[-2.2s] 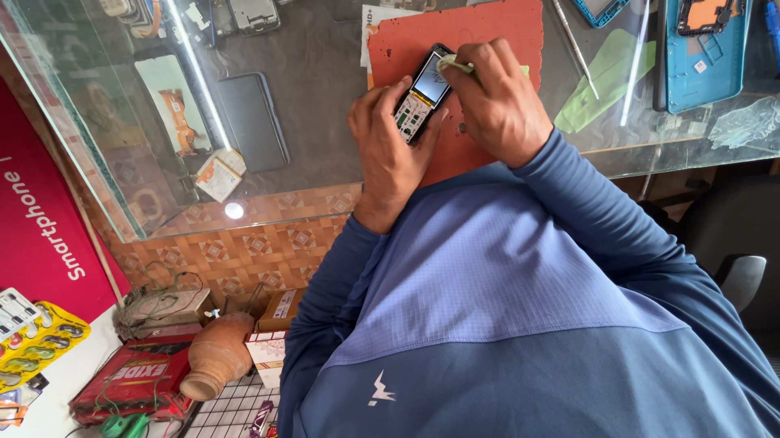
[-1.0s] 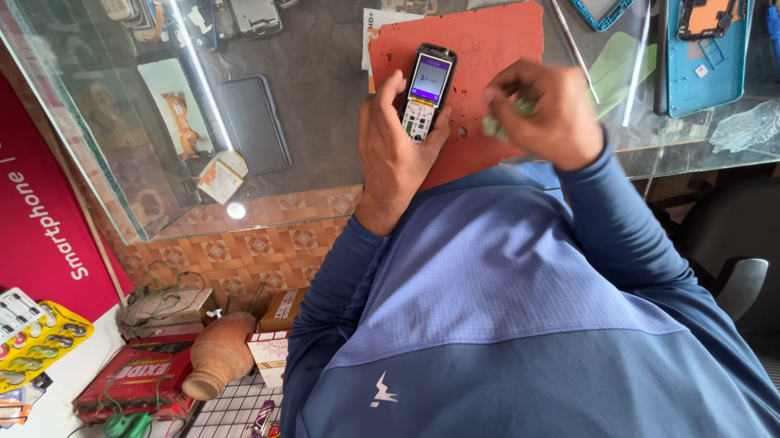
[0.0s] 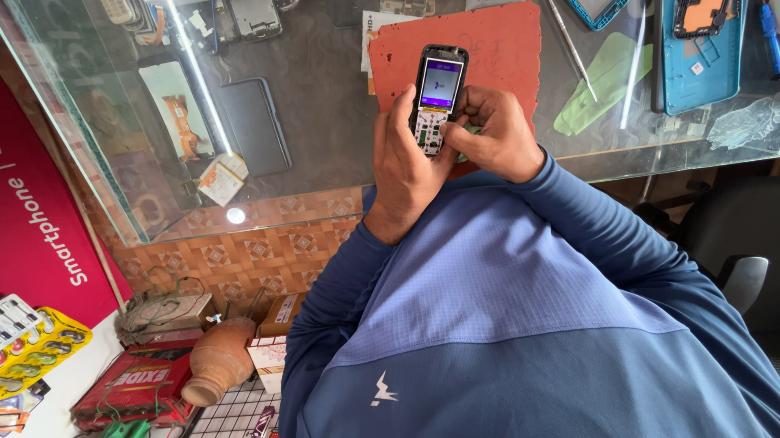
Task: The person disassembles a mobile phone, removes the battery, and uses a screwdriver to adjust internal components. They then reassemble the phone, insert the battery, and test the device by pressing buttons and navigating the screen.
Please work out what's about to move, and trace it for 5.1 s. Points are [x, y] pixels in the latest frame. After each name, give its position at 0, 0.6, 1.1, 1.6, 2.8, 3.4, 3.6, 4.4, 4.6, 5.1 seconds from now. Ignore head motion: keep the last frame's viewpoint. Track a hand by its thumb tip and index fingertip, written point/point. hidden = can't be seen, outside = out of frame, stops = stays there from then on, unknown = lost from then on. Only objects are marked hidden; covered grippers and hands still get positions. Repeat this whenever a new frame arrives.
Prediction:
black keypad phone without its front cover: [436, 100] [432, 97] [428, 87] [427, 85] [427, 85] [427, 85] [427, 85] [431, 80] [428, 81] [443, 85]
green cleaning cloth: [469, 140] [480, 130] [565, 64] [603, 45] [520, 75] [521, 82] [550, 29] [616, 1] [605, 2] [605, 2]
blue phone front cover with keypad: [597, 11] [597, 11] [581, 15] [563, 20] [462, 123] [472, 133] [477, 123] [547, 53] stops
left hand: [453, 125]/[409, 87] [444, 116]/[401, 80] [453, 119]/[397, 61] [439, 123]/[419, 80] [459, 132]/[459, 120] [460, 139]/[461, 127] [443, 132]/[448, 116] [426, 111]/[406, 83] [424, 101]/[414, 90] [444, 102]/[440, 75]
right hand: [445, 127]/[442, 117] [473, 97]/[474, 89] unknown

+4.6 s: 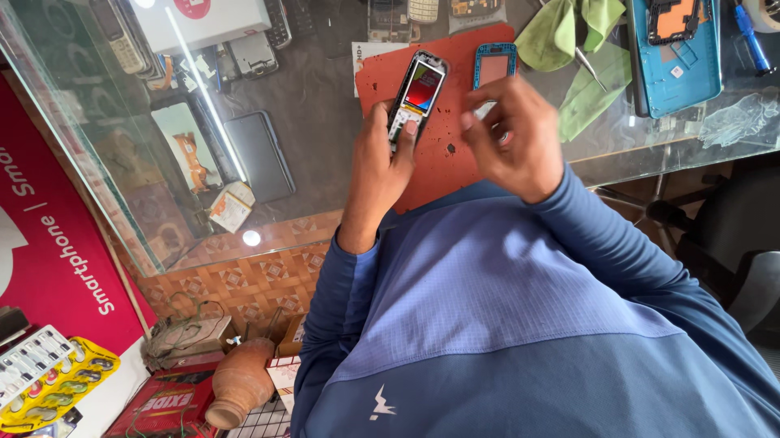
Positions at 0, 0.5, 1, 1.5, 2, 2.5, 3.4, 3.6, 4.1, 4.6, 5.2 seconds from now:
black keypad phone without its front cover: [416, 102] [430, 105] [429, 103] [431, 103] [426, 109] [444, 103] [432, 112] [427, 111] [423, 107] [426, 109] [434, 99]
left hand: [414, 120]/[403, 111] [433, 120]/[427, 95] [434, 116]/[429, 91] [439, 121]/[431, 92] [440, 123]/[432, 98] [454, 140]/[429, 92] [423, 143]/[433, 99] [413, 144]/[429, 101] [402, 135]/[429, 98] [430, 153]/[419, 98] [460, 154]/[415, 92]
right hand: [467, 115]/[473, 93] [445, 135]/[437, 111] [446, 133]/[436, 105] [448, 133]/[438, 104] [447, 145]/[431, 111] [442, 108]/[451, 100] [434, 170]/[448, 105] [435, 172]/[462, 116] [447, 131]/[449, 110] [435, 170]/[432, 130] [450, 138]/[431, 103]

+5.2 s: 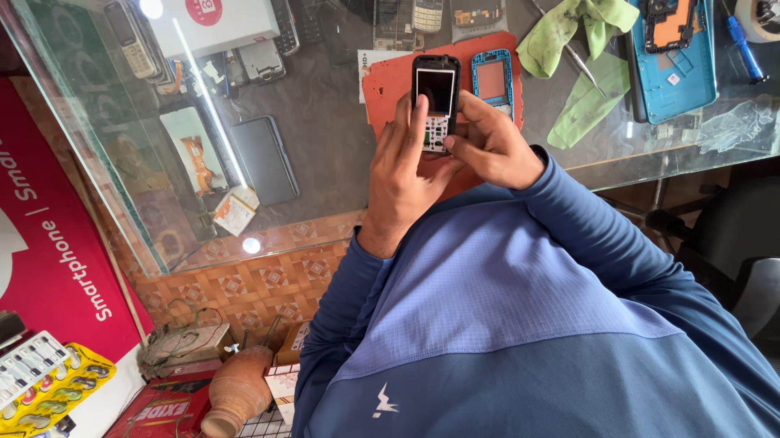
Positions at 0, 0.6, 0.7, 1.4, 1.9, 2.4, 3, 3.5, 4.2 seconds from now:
black keypad phone without its front cover: [435, 105] [443, 140] [448, 148] [431, 126] [438, 128] [438, 123] [438, 120] stops
left hand: [460, 159]/[417, 98] [440, 145]/[431, 120] [442, 150]/[437, 126] [423, 130]/[412, 100] [434, 140]/[424, 110] [436, 137]/[422, 102] [437, 135]/[423, 95] [439, 128]/[425, 92] [443, 128]/[430, 94]
right hand: [450, 143]/[433, 109] [466, 139]/[441, 123] [468, 139]/[444, 125] [451, 142]/[434, 127] [449, 138]/[442, 129] [453, 136]/[442, 126] [453, 135]/[440, 120] stops

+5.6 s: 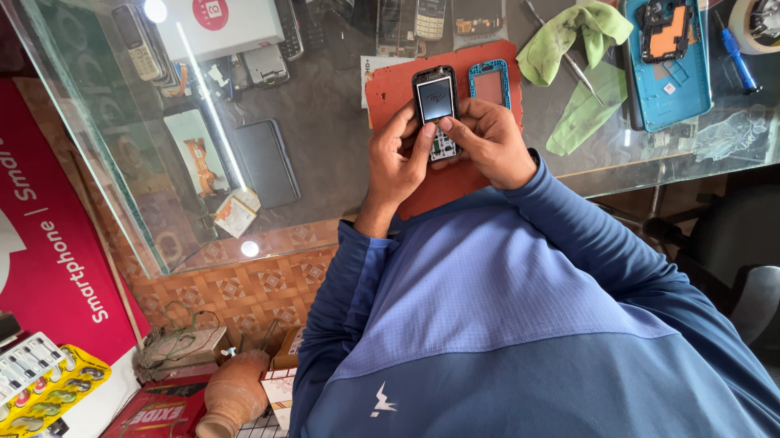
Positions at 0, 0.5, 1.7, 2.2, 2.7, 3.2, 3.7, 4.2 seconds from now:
left hand: [432, 123]/[426, 91] [434, 119]/[428, 87] [436, 104]/[430, 75] [440, 108]/[433, 74] stops

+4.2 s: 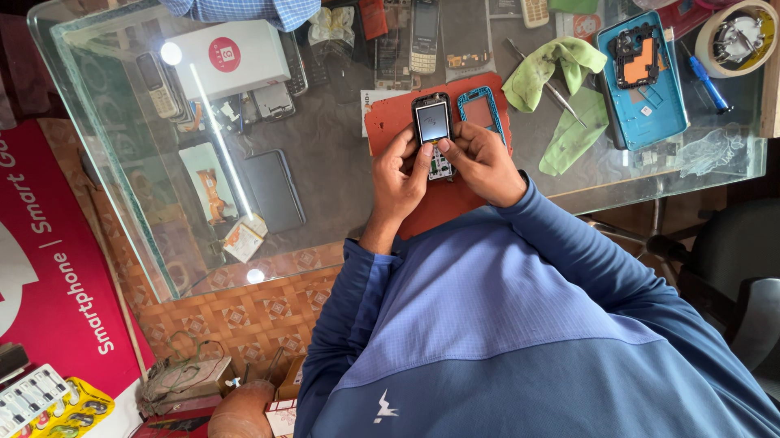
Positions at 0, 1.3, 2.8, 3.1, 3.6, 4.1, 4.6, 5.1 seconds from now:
black keypad phone without its front cover: [434, 137] [435, 138] [435, 139] [435, 138] [436, 136] [436, 136] [437, 136] [425, 155]
left hand: [432, 142]/[425, 115] [434, 148]/[435, 115] [433, 147]/[434, 119] [433, 144]/[434, 116] [433, 142]/[434, 116] [432, 142]/[435, 115] [433, 141]/[434, 115] [415, 156]/[442, 124]
right hand: [438, 143]/[435, 140] [431, 156]/[428, 133] [433, 158]/[432, 136] [434, 157]/[429, 132] [433, 156]/[429, 129] [434, 155]/[428, 129] [433, 154]/[429, 130] [423, 197]/[419, 152]

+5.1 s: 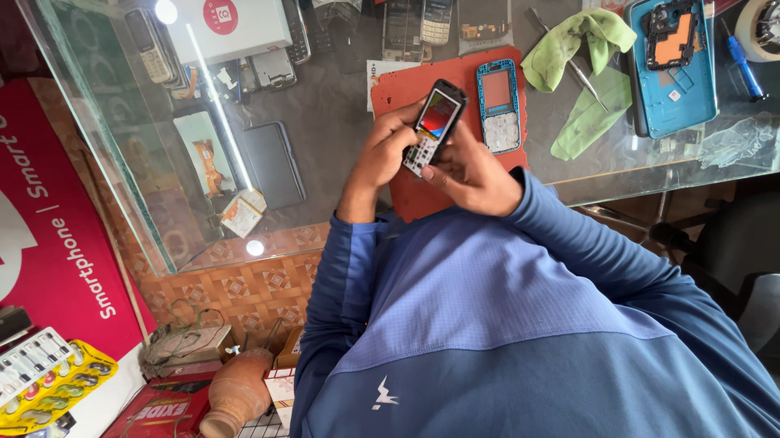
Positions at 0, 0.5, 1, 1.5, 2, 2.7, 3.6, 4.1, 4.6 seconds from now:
black keypad phone without its front cover: [433, 129] [428, 126] [504, 90] [543, 93] [478, 74] [438, 113] [443, 109] [445, 108] [449, 113]
red phone battery: hidden hidden [505, 107] [544, 107] hidden hidden hidden hidden hidden
left hand: [422, 129]/[453, 96] [417, 137]/[436, 102] [424, 124]/[434, 93] [435, 126]/[443, 98] [423, 130]/[435, 95] [433, 125]/[425, 79] [439, 119]/[431, 76] [443, 118]/[434, 72] [441, 128]/[436, 81]
right hand: [429, 173]/[427, 125] [432, 155]/[429, 114] [519, 76]/[476, 90] [553, 73]/[534, 119] [489, 64]/[465, 68] [442, 133]/[437, 110] [442, 130]/[433, 99] [438, 123]/[435, 94] [439, 131]/[432, 105]

